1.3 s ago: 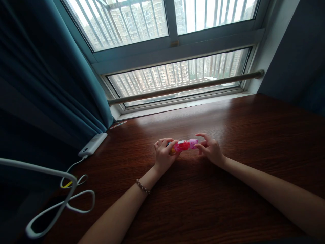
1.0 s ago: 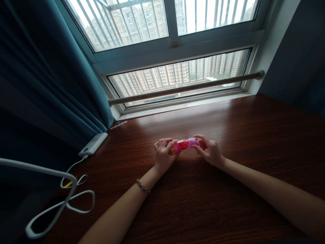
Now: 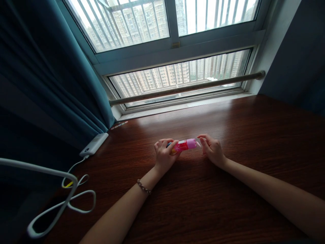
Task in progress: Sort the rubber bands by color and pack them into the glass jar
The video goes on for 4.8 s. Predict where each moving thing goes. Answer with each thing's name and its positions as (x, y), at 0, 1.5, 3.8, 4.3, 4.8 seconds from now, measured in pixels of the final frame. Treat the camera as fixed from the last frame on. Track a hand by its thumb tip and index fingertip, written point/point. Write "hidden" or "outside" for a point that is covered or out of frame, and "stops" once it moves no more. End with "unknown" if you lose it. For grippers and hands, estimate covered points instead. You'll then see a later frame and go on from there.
clear jar of colorful rubber bands with pink lid: (183, 145) (213, 119) (249, 112) stops
left hand: (181, 149)/(178, 142) (191, 157)/(184, 140) (188, 212)/(192, 189) (204, 213)/(211, 191) unknown
right hand: (200, 141)/(197, 138) (210, 124)/(213, 115) unknown

